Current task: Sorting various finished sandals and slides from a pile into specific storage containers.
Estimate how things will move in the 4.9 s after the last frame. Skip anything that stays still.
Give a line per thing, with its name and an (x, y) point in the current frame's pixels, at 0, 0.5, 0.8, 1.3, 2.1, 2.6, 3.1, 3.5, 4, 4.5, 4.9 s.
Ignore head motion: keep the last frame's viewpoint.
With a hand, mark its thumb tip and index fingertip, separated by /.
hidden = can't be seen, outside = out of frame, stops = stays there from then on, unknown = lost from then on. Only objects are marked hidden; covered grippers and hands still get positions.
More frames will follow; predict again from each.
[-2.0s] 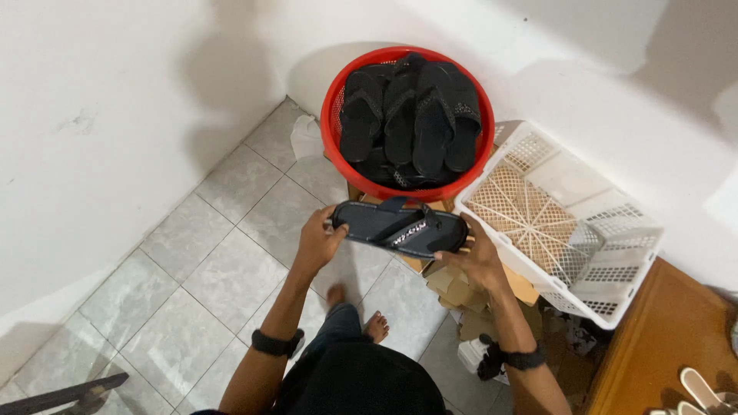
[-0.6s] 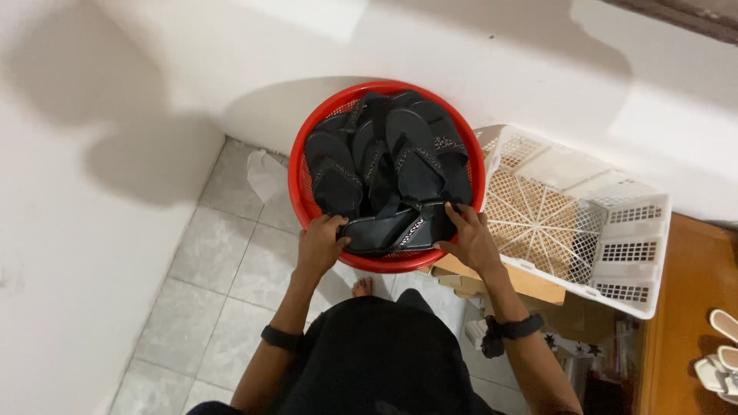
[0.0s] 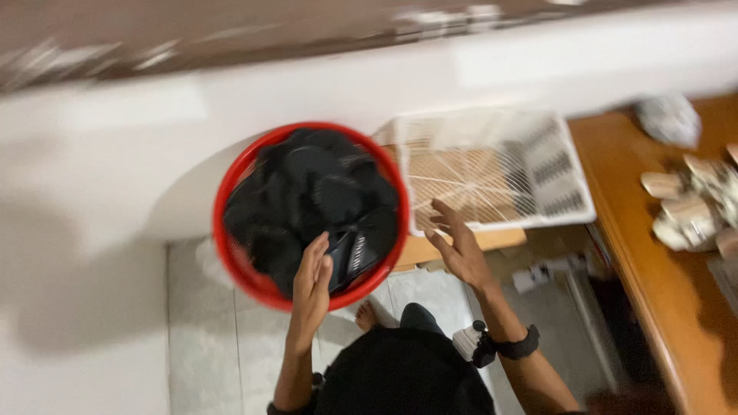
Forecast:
left hand: (326, 259)/(324, 235) (452, 287)/(461, 256) (565, 391)/(573, 353) outside outside outside outside outside outside outside outside
right hand: (428, 234)/(436, 201) (557, 345)/(577, 312) outside outside outside outside outside outside outside outside outside

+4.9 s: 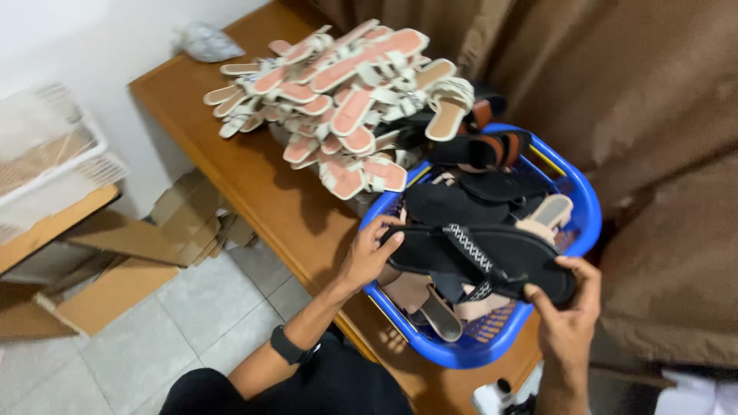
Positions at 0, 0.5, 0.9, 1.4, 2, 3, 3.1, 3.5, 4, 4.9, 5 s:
black flip-flop with cross-stitched strap: (475, 258) (350, 273) (206, 336) outside outside outside outside outside outside outside outside
left hand: (401, 237)/(402, 226) (268, 287)/(269, 269) (94, 408)/(91, 378) outside outside outside outside outside outside outside outside
right hand: (527, 288)/(560, 261) (412, 280)/(412, 243) (266, 318)/(252, 285) (31, 400)/(1, 382) outside outside outside outside outside outside outside

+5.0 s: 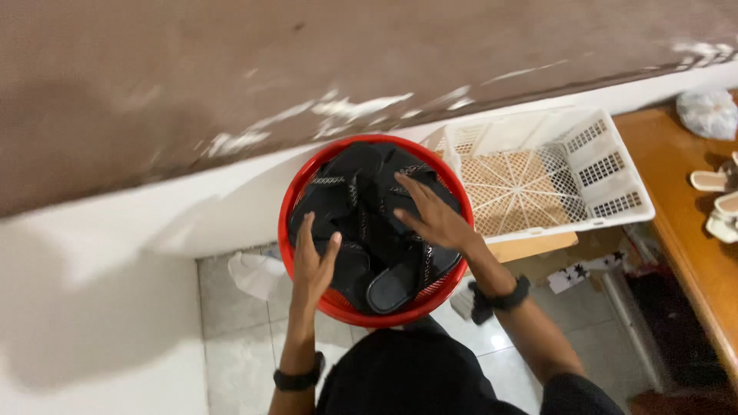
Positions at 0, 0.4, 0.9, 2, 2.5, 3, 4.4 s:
left hand: (339, 234)/(310, 212) (383, 273)/(378, 234) (609, 400)/(609, 354) outside outside outside outside
right hand: (397, 214)/(399, 174) (461, 291)/(475, 247) outside outside outside outside outside

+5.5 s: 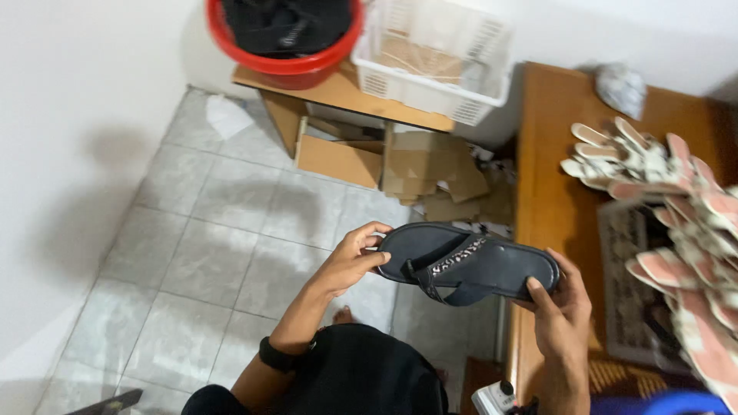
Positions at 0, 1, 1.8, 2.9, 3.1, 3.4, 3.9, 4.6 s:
black flip-flop with studded strap: (467, 263) (325, 83) (259, 2) (259, 29) (257, 34) (260, 17) (260, 17) hidden
left hand: (389, 259)/(397, 235) (262, 79)/(263, 72) outside (259, 56)/(258, 22) (260, 60)/(258, 28) (256, 36)/(252, 9) outside (367, 219)/(411, 219)
right hand: (530, 281)/(546, 251) (378, 78)/(378, 64) (285, 21)/(287, 18) (259, 56)/(259, 21) (257, 56)/(258, 25) (246, 29)/(257, 2) (305, 16)/(343, 12) (368, 305)/(419, 310)

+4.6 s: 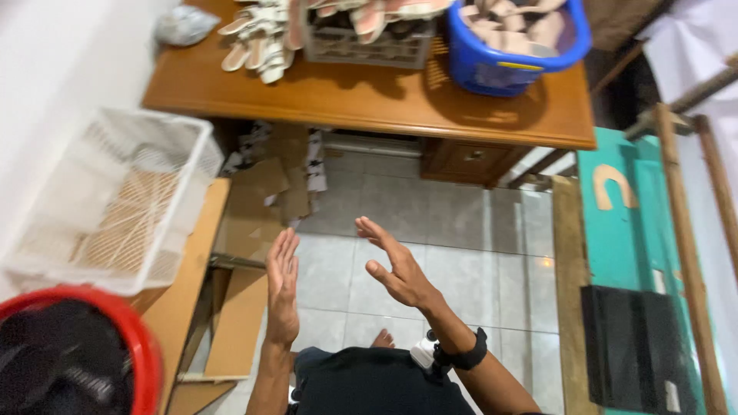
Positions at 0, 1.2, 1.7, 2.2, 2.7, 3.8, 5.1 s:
black flip-flop with cross-stitched strap: hidden outside outside outside outside outside (452, 84)
left hand: (287, 274)/(282, 234) (465, 52)/(452, 48) (485, 13)/(469, 15) (487, 17)/(472, 12) (476, 17)/(466, 12) outside (433, 97)/(421, 91)
right hand: (367, 263)/(364, 220) (545, 77)/(551, 66) (560, 21)/(564, 9) outside outside outside (486, 59)/(468, 54)

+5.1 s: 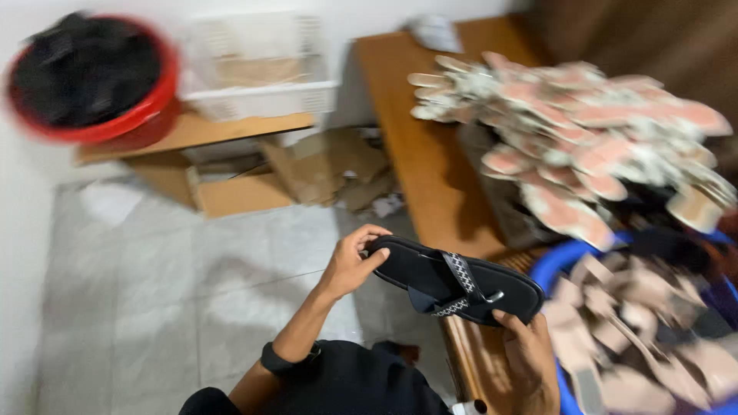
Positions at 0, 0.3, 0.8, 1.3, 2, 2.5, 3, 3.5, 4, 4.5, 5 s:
black flip-flop with cross-stitched strap: (453, 282) (328, 275) (208, 261) (159, 173) (117, 112) (80, 53) (95, 71) (92, 77) (83, 81) (83, 81) hidden
left hand: (386, 252)/(390, 237) (240, 274)/(239, 260) (113, 288)/(112, 277) (68, 186)/(74, 178) (50, 74)/(54, 79) (55, 64)/(38, 50) (101, 94)/(96, 82) (119, 111)/(109, 88) (70, 65)/(62, 44) (113, 74)/(142, 61) (219, 180)/(264, 173)
right hand: (497, 315)/(498, 290) (379, 286)/(381, 266) (264, 248)/(267, 245) (220, 147)/(219, 144) (173, 119)/(162, 116) (125, 76)/(126, 72) (118, 83)/(123, 65) (110, 95)/(96, 70) (87, 53)/(94, 28) (156, 89)/(186, 73) (268, 239)/(302, 222)

